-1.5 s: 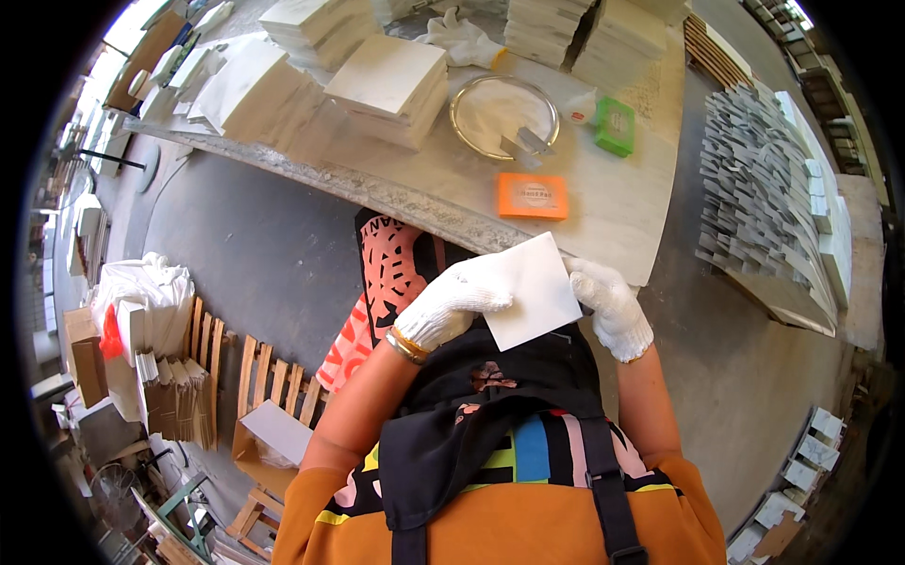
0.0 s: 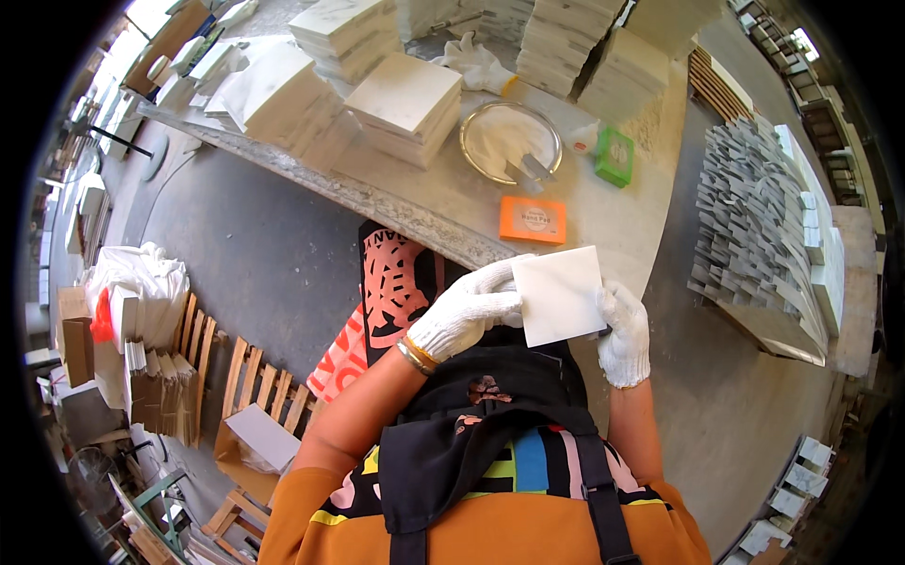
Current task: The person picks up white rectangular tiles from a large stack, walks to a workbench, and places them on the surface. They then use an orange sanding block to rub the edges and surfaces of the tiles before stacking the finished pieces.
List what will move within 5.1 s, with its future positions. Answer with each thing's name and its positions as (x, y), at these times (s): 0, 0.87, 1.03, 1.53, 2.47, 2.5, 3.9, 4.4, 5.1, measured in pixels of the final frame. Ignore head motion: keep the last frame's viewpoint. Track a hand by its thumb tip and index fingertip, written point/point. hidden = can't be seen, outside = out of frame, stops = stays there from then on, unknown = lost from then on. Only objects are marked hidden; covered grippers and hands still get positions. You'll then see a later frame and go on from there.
white square marble tile: (560, 295) (551, 286) (557, 278) (642, 180) (646, 57) stops
white square marble tile: (404, 90) (404, 90) (404, 90) (404, 90) (404, 90) (404, 90) (404, 90) (406, 99) (487, 232)
left hand: (524, 300)/(538, 268) (515, 273)/(534, 246) (519, 297)/(533, 263) (504, 268)/(510, 249) (491, 255)/(499, 249) (491, 255)/(499, 249) (390, 169)/(377, 147) (381, 119)/(403, 133) (422, 216)/(458, 207)
right hand: (604, 290)/(587, 286) (591, 301)/(577, 287) (595, 298)/(581, 285) (683, 211)/(668, 194) (669, 66)/(662, 66) (669, 66)/(662, 66) (476, 80)/(477, 62) (475, 108)/(467, 107) (545, 203)/(522, 188)

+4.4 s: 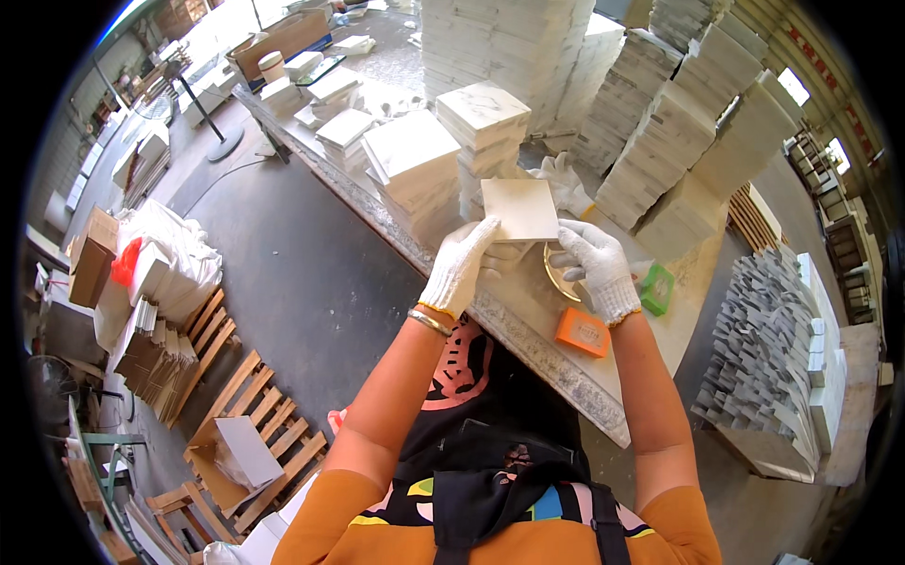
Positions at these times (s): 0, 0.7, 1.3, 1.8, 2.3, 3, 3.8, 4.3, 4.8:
white square marble tile: (519, 209) (560, 336) (561, 344) (559, 380) (559, 372) (566, 373) (582, 425) (581, 416) (592, 417)
left hand: (494, 219)/(504, 234) (511, 311)/(536, 310) (525, 346)/(534, 330) (525, 358)/(540, 349) (529, 368)/(537, 355) (540, 381)/(548, 363) (538, 393)/(561, 412) (554, 431)/(568, 405) (560, 440)/(568, 403)
right hand: (567, 232)/(557, 227) (605, 322)/(588, 306) (569, 388)/(560, 367) (592, 409)/(573, 392) (615, 384)/(578, 371) (595, 392)/(581, 379) (613, 430)/(600, 420) (606, 429)/(597, 411) (614, 425)/(603, 415)

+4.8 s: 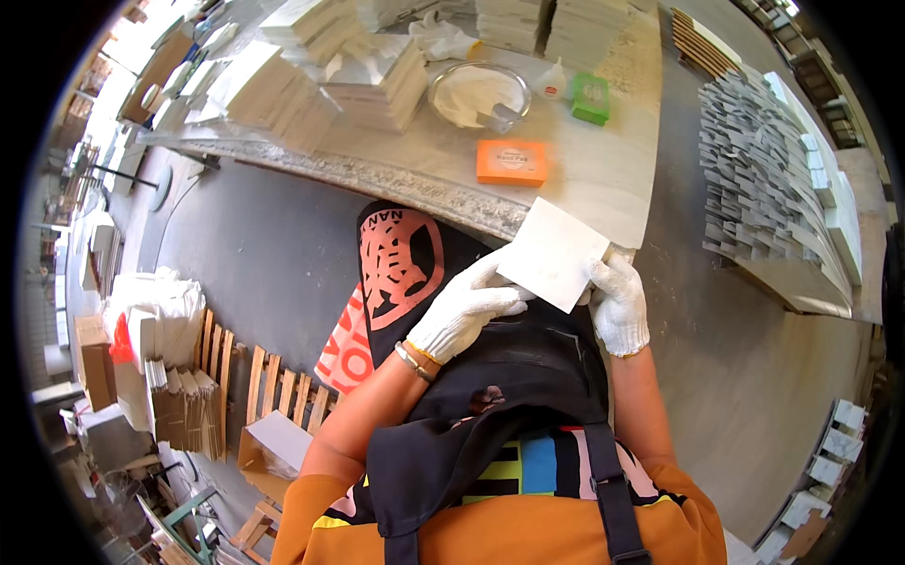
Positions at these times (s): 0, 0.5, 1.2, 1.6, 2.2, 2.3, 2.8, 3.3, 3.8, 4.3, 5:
white square marble tile: (553, 254) (622, 219) (629, 220) (637, 214) (617, 222) (625, 213) (623, 205) (624, 202) (628, 209) stops
orange sanding block: (512, 161) (512, 161) (512, 161) (512, 161) (512, 161) (512, 161) (512, 161) (512, 161) (512, 161) (588, 143) (543, 129)
left hand: (520, 294)/(525, 251) (555, 282)/(554, 234) (607, 247)/(636, 183) (626, 256)/(643, 166) (620, 276)/(618, 171) (622, 257)/(630, 166) (615, 239)/(634, 189) (625, 232)/(640, 191) (625, 199)/(631, 184) (625, 201)/(627, 174) (610, 214)/(619, 181)
right hand: (592, 259)/(577, 253) (656, 219)/(639, 223) (646, 241)/(638, 228) (651, 239)/(655, 217) (636, 251)/(641, 224) (652, 248)/(651, 227) (668, 278)/(668, 265) (649, 228)/(654, 207) (519, 189)/(523, 156) (607, 174)/(608, 152) (560, 152)/(546, 112)

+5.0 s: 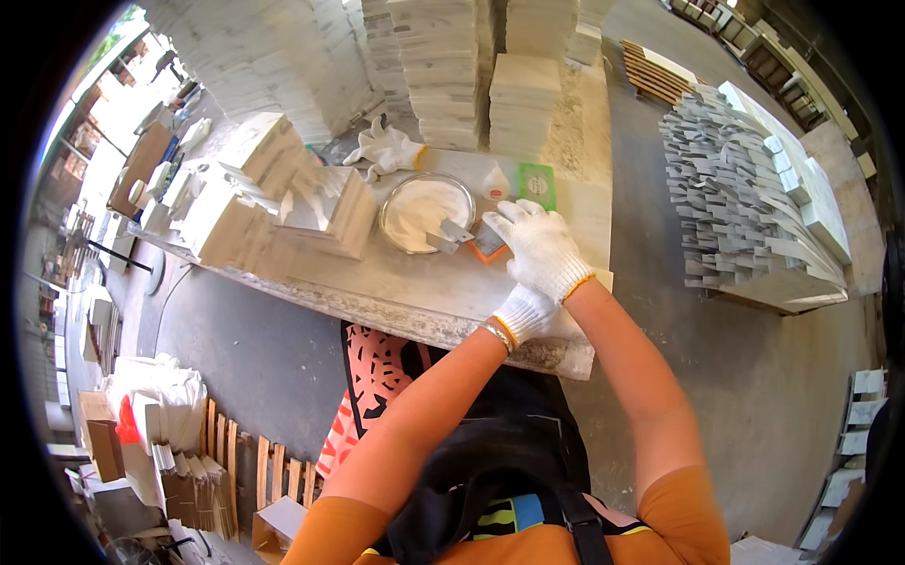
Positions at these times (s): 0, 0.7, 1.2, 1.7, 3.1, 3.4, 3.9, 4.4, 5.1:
orange sanding block: (491, 240) (645, 267) (641, 306) (619, 321) (621, 304) (623, 290) (616, 325) (616, 328) (626, 294)
left hand: (572, 302)/(578, 268) (584, 332)/(595, 283) (576, 331)/(591, 282) (578, 334)/(593, 284) (579, 335)/(597, 292) (579, 333)/(596, 294) (579, 331)/(594, 292) (572, 337)/(592, 295) (579, 333)/(597, 294)
right hand: (513, 255)/(495, 217) (632, 276)/(646, 251) (647, 295)/(652, 281) (618, 324)/(628, 306) (615, 298)/(636, 281) (622, 279)/(633, 270) (608, 321)/(631, 301) (611, 319)/(628, 303) (626, 282)/(635, 272)

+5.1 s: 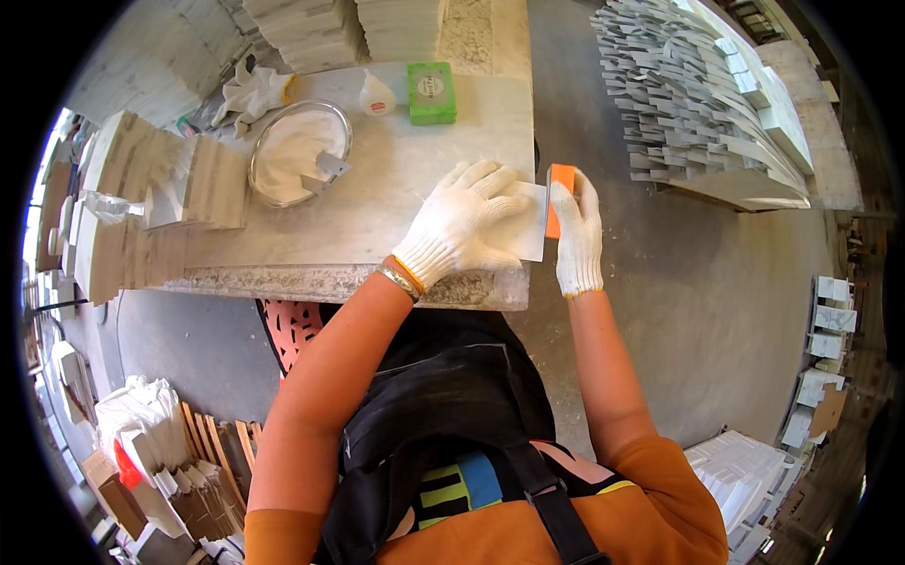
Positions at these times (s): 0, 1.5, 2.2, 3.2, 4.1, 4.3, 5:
orange sanding block: (560, 201) (553, 233) (561, 181) (550, 175) (572, 183) (553, 263) (554, 171)
right hand: (558, 186)/(569, 172) (550, 215)/(566, 194) (555, 175)/(570, 160) (547, 165)/(567, 150) (574, 172)/(582, 158) (549, 249)/(569, 220) (549, 154)/(560, 128)

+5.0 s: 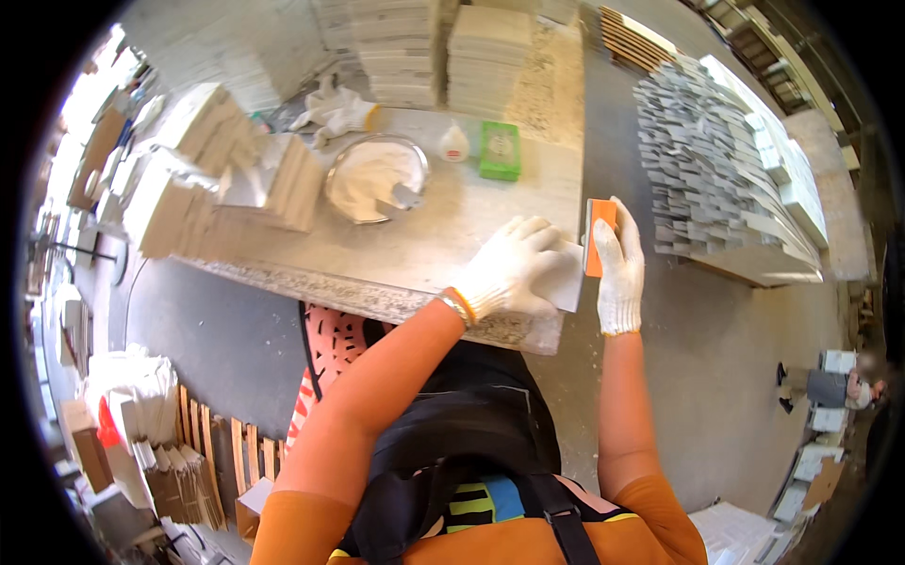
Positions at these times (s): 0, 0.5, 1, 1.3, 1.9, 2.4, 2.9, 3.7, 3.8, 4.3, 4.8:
white square marble tile: (553, 274) (550, 275) (548, 276) (545, 315) (492, 339) (460, 354) (406, 363) (389, 343) (388, 343) (381, 352) (379, 359)
orange sanding block: (600, 236) (464, 206) stops
left hand: (546, 307)/(562, 255) (543, 276)/(557, 236) (547, 313)/(559, 243) (538, 361)/(546, 278) (512, 382)/(476, 292) (452, 367)/(426, 292) (394, 374)/(398, 339) (368, 361)/(388, 325) (365, 364)/(390, 325) (356, 375)/(391, 325) (367, 378)/(378, 330)
right hand: (599, 221)/(609, 200) (477, 194)/(496, 168) (561, 290)/(595, 259) (614, 259)/(603, 248) (504, 339)/(514, 312) (475, 352)/(475, 330) (442, 327)/(423, 318) (451, 379)/(444, 331) (449, 377)/(442, 328) (439, 377)/(421, 326) (444, 356)/(402, 318)

